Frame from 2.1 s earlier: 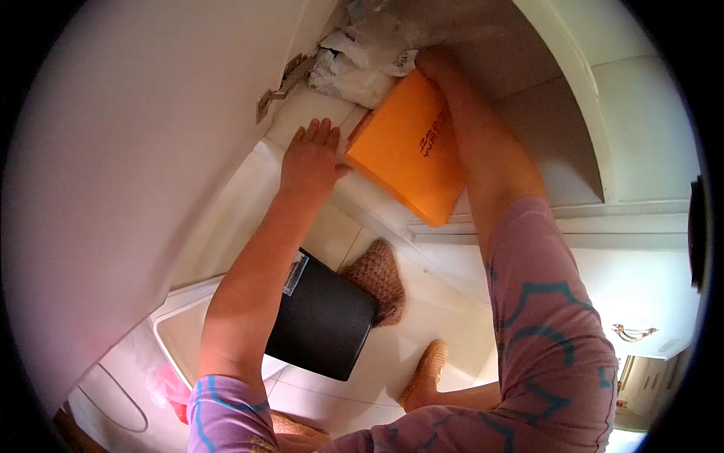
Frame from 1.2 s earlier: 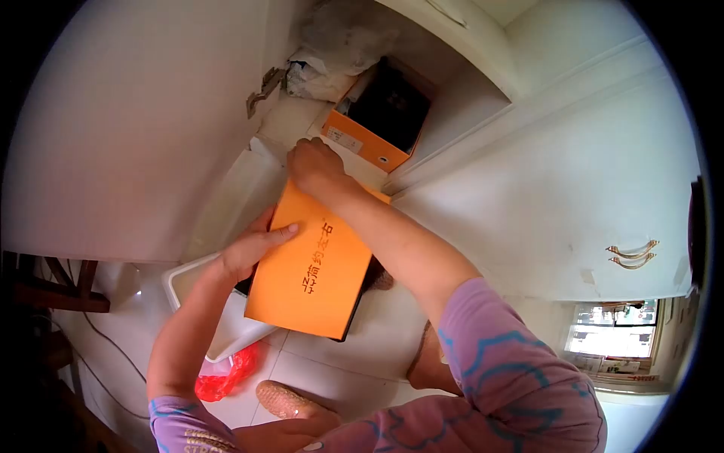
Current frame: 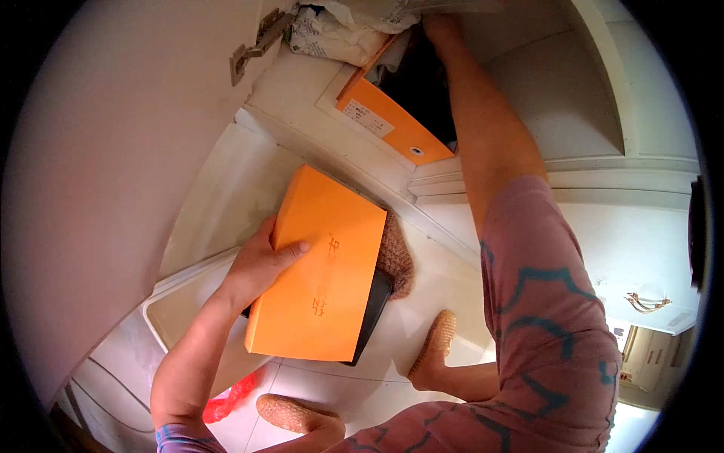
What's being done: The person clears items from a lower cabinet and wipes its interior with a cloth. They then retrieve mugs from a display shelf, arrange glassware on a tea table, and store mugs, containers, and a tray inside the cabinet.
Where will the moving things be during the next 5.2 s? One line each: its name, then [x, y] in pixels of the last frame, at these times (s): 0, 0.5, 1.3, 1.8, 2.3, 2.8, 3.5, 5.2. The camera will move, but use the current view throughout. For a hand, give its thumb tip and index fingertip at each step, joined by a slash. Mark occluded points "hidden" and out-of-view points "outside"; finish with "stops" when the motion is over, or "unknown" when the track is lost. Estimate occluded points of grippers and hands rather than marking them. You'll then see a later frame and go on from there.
orange shoebox lid: [320, 267] [322, 272] [320, 273] [320, 278] [322, 279] [320, 280] [322, 281] [415, 53]
black fishing reel: hidden hidden hidden [467, 12] [470, 31] [438, 312] [431, 293] [431, 293]
red-orange strap: hidden hidden hidden [429, 21] [368, 120] [351, 152] [322, 156] hidden
left hand: [307, 247]/[289, 222] [308, 248]/[291, 220] [305, 249]/[293, 224] [307, 249]/[295, 223] [313, 246]/[300, 224] [310, 247]/[299, 224] [314, 251]/[304, 223] [270, 165]/[278, 139]
right hand: [419, 9]/[427, 5] [406, 27]/[411, 23] [436, 24]/[441, 26] [501, 18]/[503, 19] [556, 99]/[546, 84] [461, 316]/[458, 310] [342, 159]/[331, 138] [431, 108]/[433, 101]

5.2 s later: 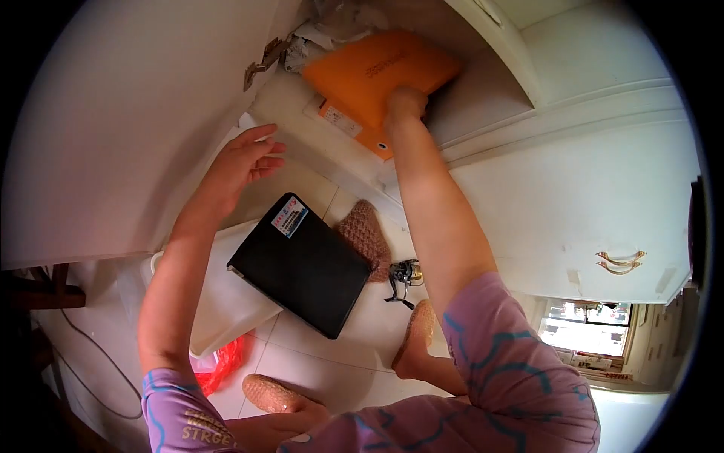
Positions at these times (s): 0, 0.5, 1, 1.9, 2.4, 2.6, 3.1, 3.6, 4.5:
orange shoebox lid: [379, 70] [380, 78] [383, 91] [383, 93] [379, 102] [378, 101] [379, 105] [375, 103] [368, 104]
left hand: [270, 141]/[275, 129] [342, 95]/[321, 68] [355, 98]/[346, 77] [349, 94]/[338, 84] [342, 105]/[332, 88] [341, 106]/[332, 88] [343, 106]/[333, 89] [343, 103]/[332, 90] [344, 113]/[346, 83]
right hand: [392, 111]/[395, 107] [401, 88]/[412, 76] [396, 67]/[403, 65] [379, 50]/[399, 54] [382, 33]/[386, 34] [379, 27]/[381, 27] [369, 33]/[372, 30] [380, 29]/[381, 28] [382, 81]/[402, 75]

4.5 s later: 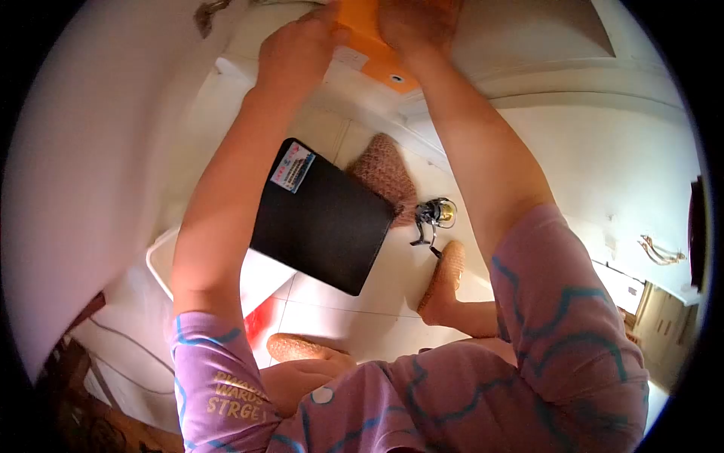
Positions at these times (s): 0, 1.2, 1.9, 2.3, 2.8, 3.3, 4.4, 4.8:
orange shoebox lid: [373, 23] [442, 35] hidden hidden hidden hidden hidden hidden
black tray with label: [321, 219] [308, 251] [399, 9] [397, 33] stops
white plastic basket tray: [249, 277] [249, 277] [249, 277] [249, 277] [220, 265] [264, 283] [472, 13] outside
brown knitted hat: [385, 177] [385, 177] [385, 177] [385, 177] [385, 177] [385, 177] [385, 177] [367, 185]
left hand: [340, 37]/outside [195, 122]/[163, 68] [160, 256]/[131, 180] [163, 285]/[147, 261] [169, 277]/[170, 277] [205, 324]/[210, 303] [425, 28]/[383, 37] [449, 7]/[393, 23]
right hand: outside [409, 245]/[383, 222] [433, 40]/[406, 41] [401, 52]/[366, 83] [280, 252]/[286, 231] [355, 210]/[369, 176] [360, 231]/[352, 186] [366, 224]/[353, 185]

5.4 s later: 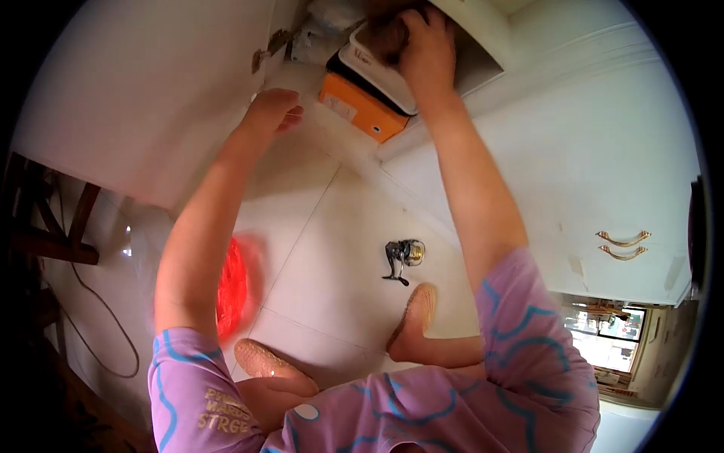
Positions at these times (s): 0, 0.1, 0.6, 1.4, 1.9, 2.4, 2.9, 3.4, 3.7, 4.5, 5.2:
black fishing reel: [403, 255] [403, 255] [400, 249] [398, 21] hidden hidden hidden hidden hidden hidden hidden
translucent white bag: [180, 312] [180, 312] [180, 312] [163, 267] [165, 285] [165, 289] [149, 294] [268, 95] [417, 19] [420, 36] [420, 36]
red plastic bag: [233, 289] [233, 289] [233, 289] [233, 289] [195, 297] [138, 298] stops
left hand: [295, 94]/[295, 96] [302, 105]/[302, 108] [224, 153]/[230, 150] [218, 275]/[224, 243] [190, 266]/[181, 242] [152, 289]/[135, 283] [145, 315]/[149, 303] [210, 259]/[199, 222] [221, 257]/[207, 216] [231, 240]/[220, 187] [232, 240]/[220, 188]
right hand: [404, 26]/[405, 12] [407, 44]/[416, 34] [388, 267]/[402, 244] [394, 39]/[404, 4] [350, 28]/[356, 0] [284, 267]/[275, 261] [209, 339]/[162, 273] [352, 122]/[321, 104] [415, 44]/[414, 26] unknown

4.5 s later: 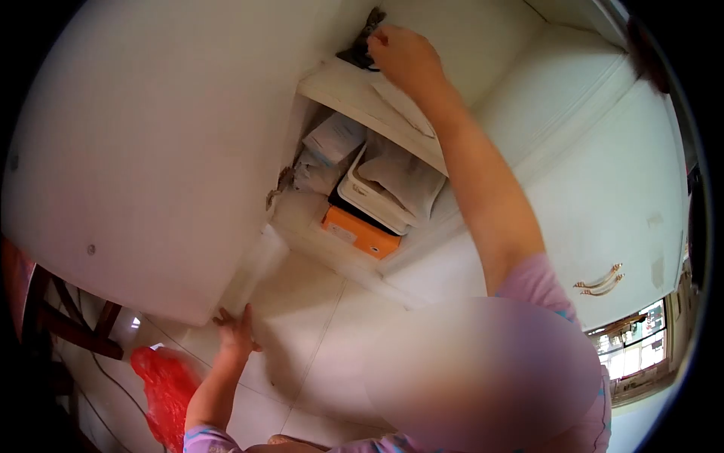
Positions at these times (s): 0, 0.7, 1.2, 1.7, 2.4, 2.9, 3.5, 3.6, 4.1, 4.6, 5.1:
bunch of small dark items: [362, 45] [372, 43] [407, 36] [410, 79] [309, 268] [419, 169] [415, 177] [413, 165] [414, 172] [414, 180] [415, 187]
flat white pad: [403, 108] [403, 108] [403, 108] [387, 96] [303, 269] hidden hidden hidden hidden hidden hidden
left hand: [258, 351]/[243, 305] [258, 351]/[244, 306] [258, 351]/[244, 306] [257, 350]/[242, 304] [258, 351]/[243, 303] [257, 350]/[243, 304] [256, 350]/[244, 304] [256, 350]/[244, 305] [261, 350]/[245, 306] [260, 347]/[246, 305] [207, 375]/[196, 360]
right hand: [372, 38]/[376, 44] [359, 64]/[355, 43] [412, 47]/[397, 36] [407, 110]/[406, 91] [356, 288]/[327, 275] [400, 166]/[414, 147] [386, 184]/[392, 169] [385, 175]/[390, 158] [314, 157]/[324, 133] [308, 168]/[319, 147] [464, 382]/[453, 372]

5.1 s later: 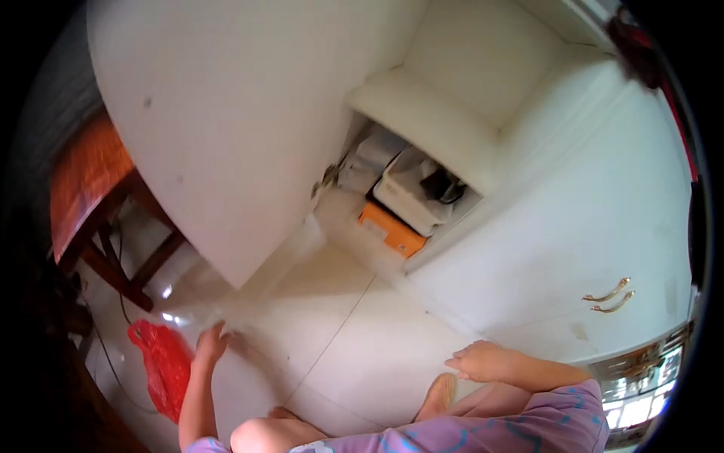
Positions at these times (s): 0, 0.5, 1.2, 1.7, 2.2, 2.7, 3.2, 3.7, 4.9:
dark brown cloth: hidden [604, 51] [604, 51] [604, 47] [454, 130] [450, 134] [456, 108] [402, 85] [408, 120]
left hand: [229, 335]/[222, 320] [265, 418]/[275, 412] [454, 283]/[441, 290] [403, 279]/[396, 287] [407, 276]/[401, 280] [154, 55]/[147, 68] [116, 97]/[95, 129] [99, 112]/[82, 136] [154, 56]/[144, 62]
right hand: [463, 376]/[454, 366] [436, 349]/[424, 334] [625, 234]/[631, 216] unknown

